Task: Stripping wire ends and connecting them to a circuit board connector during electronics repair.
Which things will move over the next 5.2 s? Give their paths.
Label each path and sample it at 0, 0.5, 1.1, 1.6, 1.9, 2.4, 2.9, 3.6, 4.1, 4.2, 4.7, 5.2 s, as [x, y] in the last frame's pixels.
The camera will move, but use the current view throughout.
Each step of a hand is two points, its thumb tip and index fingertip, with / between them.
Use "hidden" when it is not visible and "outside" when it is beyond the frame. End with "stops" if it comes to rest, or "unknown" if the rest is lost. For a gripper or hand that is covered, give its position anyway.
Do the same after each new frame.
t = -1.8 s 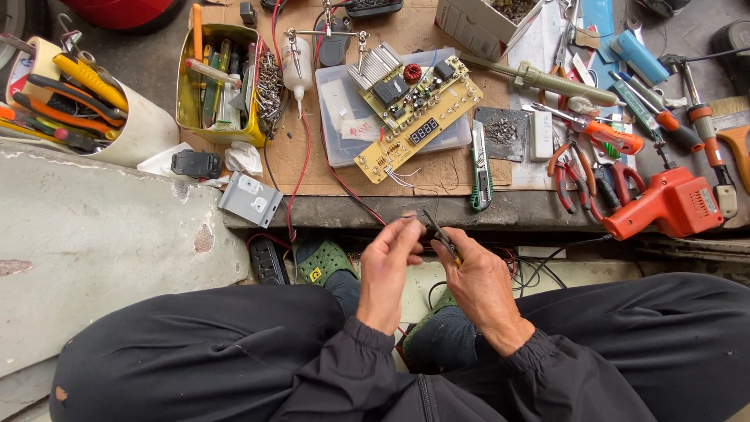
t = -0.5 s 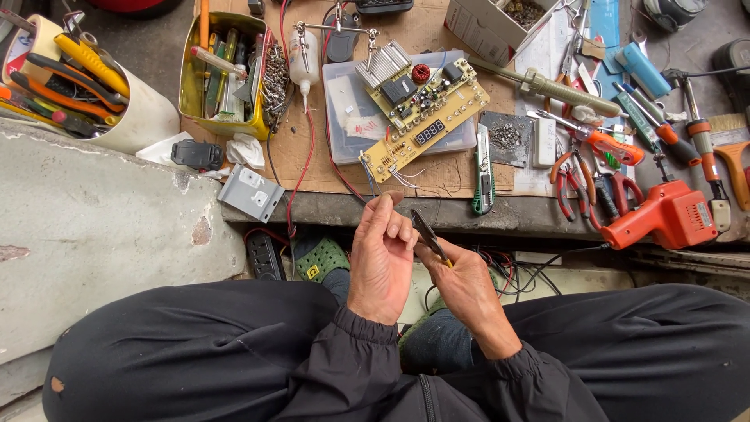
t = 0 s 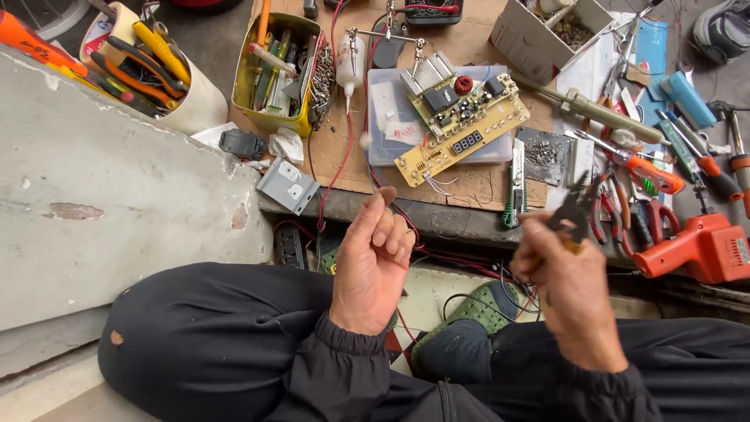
yellow-handled wire stripper: [572, 219] [479, 228] [483, 237] [503, 242] [525, 223] [557, 197] stops
thin blue wires with white connector: [380, 188] [384, 196] [393, 201] [463, 270] [476, 263] [430, 235] [430, 232] [434, 231] [435, 225] [435, 226] [442, 228] [434, 226]
left hand: [373, 201]/[392, 190] [390, 209]/[408, 204] [400, 220]/[418, 214] [462, 284]/[460, 257] [458, 260]/[467, 257] [414, 213]/[414, 213] [413, 210]/[415, 212] [419, 204]/[421, 206] [424, 195]/[424, 198] [427, 193]/[427, 197] [428, 196]/[428, 203] [426, 205]/[423, 209]
right hand: [532, 230]/[526, 220] [436, 254]/[435, 223] [439, 257]/[441, 230] [478, 273]/[476, 250] [487, 250]/[495, 225] [495, 196]/[490, 189] [441, 198]/[445, 187] [439, 197]/[443, 190] [438, 196]/[438, 195] [436, 199]/[437, 199] [465, 197]/[462, 194] [430, 198]/[417, 189]

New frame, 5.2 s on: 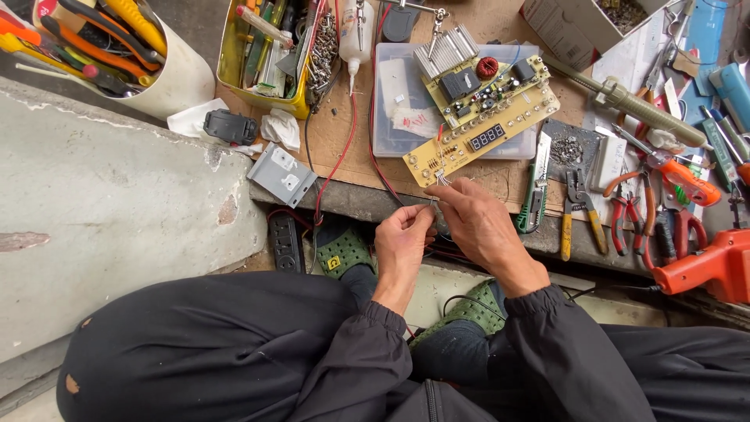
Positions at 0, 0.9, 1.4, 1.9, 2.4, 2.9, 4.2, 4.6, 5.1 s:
thin blue wires with white connector: [443, 232] [431, 215] [431, 216] [431, 216] [431, 215] [431, 215] [432, 214] [432, 217] [421, 205]
left hand: [436, 210]/[433, 212] [420, 201]/[419, 197] [423, 199]/[423, 195] [426, 193]/[425, 195] [424, 196]/[424, 199] [424, 198]/[423, 201] [425, 199]/[424, 203] [431, 211]/[427, 201] [426, 209]/[423, 194]

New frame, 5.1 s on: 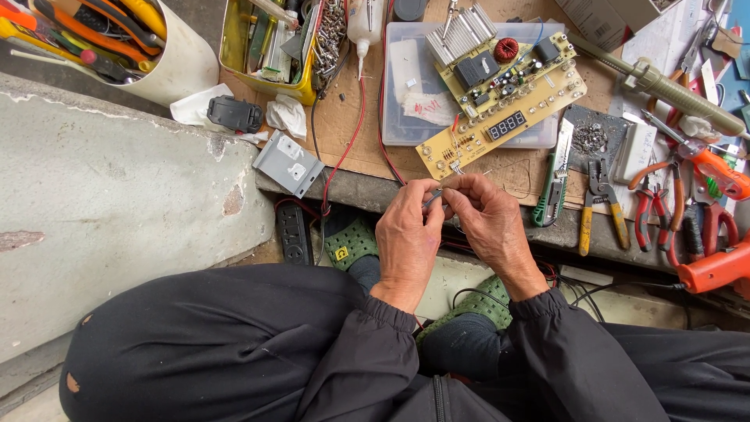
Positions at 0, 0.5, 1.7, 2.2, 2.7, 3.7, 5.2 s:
left hand: [438, 202]/[436, 187] [437, 199]/[438, 189] [435, 198]/[436, 189] [436, 198]/[438, 188] [435, 196]/[437, 193] [436, 196]/[440, 192] [429, 189]/[430, 195]

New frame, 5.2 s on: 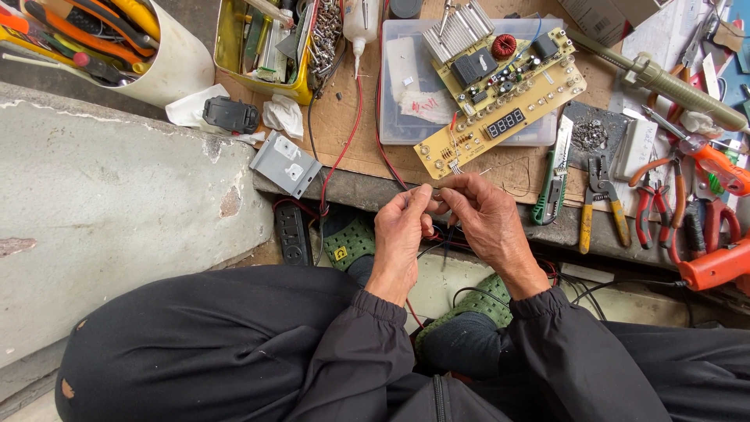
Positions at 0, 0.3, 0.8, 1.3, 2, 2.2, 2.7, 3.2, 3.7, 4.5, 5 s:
thin blue wires with white connector: [435, 206] [429, 198] [434, 202] [420, 200] [424, 246] [430, 249] [434, 230] [499, 258] [514, 230] [484, 190] [482, 191]
left hand: [427, 188]/[428, 194] [434, 204]/[432, 184] [435, 198]/[429, 198] [406, 204]/[400, 207] [432, 263]/[432, 248] [440, 263]/[441, 251] [458, 261]/[456, 244] [431, 210]/[451, 201] [466, 186]/[466, 186] [470, 169]/[469, 159] [473, 165]/[470, 159]
right hand: [445, 192]/[440, 188] [444, 188]/[439, 188] [441, 189]/[437, 187] [460, 195]/[449, 196] [496, 267]/[489, 251] [459, 293]/[460, 259] [458, 266]/[459, 253] [497, 228]/[495, 219] [523, 211]/[513, 215] [483, 165]/[482, 167] [487, 163]/[486, 167]

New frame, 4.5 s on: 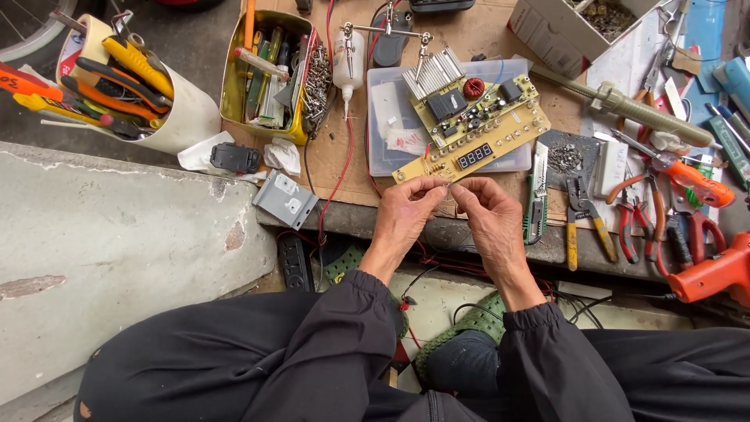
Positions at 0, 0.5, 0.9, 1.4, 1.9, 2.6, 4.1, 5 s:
thin blue wires with white connector: [457, 211] [456, 212] [454, 213] [453, 213] [452, 215] [450, 218] [440, 251] [438, 287]
left hand: [444, 192]/[444, 183] [446, 188]/[444, 183] [446, 185]/[442, 190] [448, 189]/[444, 193] [446, 194]/[444, 198] [442, 193]/[444, 197] [415, 292]/[424, 266] [437, 266]/[437, 258]
right hand: [454, 188]/[453, 189] [458, 186]/[458, 189] [455, 189]/[457, 191] [452, 192]/[450, 189] [449, 197]/[448, 191] [450, 196]/[448, 196] [446, 244]/[447, 237] [438, 292]/[438, 291]

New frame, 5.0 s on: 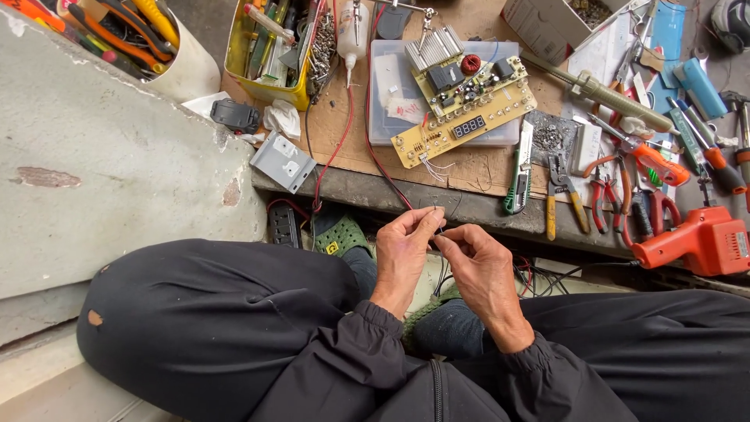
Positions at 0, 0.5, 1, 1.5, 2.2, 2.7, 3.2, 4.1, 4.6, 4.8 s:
thin blue wires with white connector: [441, 234] [429, 228] [413, 209] [416, 203] [412, 195] hidden hidden [396, 212] [394, 220] [402, 220]
long yellow display circuit board: [466, 128] [466, 128] [466, 128] [454, 126] [459, 142] [465, 150] stops
power circuit board with heatsink and red coil: [462, 74] [462, 74] [462, 74] [457, 73] [462, 88] [473, 98] stops
clear flat plastic box: [439, 94] [439, 94] [439, 94] [436, 91] [442, 106] [452, 115] stops
left hand: [441, 213]/[440, 209] [414, 191]/[413, 191] [373, 144]/[373, 148] [382, 136]/[382, 141] [378, 134]/[379, 140] [370, 104]/[370, 122] outside [385, 193]/[388, 192] [403, 189]/[406, 195] [401, 190]/[404, 196]
right hand: [440, 239]/[439, 239] [484, 190]/[476, 186] [525, 87]/[530, 83] [511, 105]/[520, 103] [515, 119]/[529, 119] [539, 126]/[556, 127] [472, 170]/[464, 167] [426, 194]/[425, 195] [405, 203]/[406, 203] [417, 200]/[415, 200]

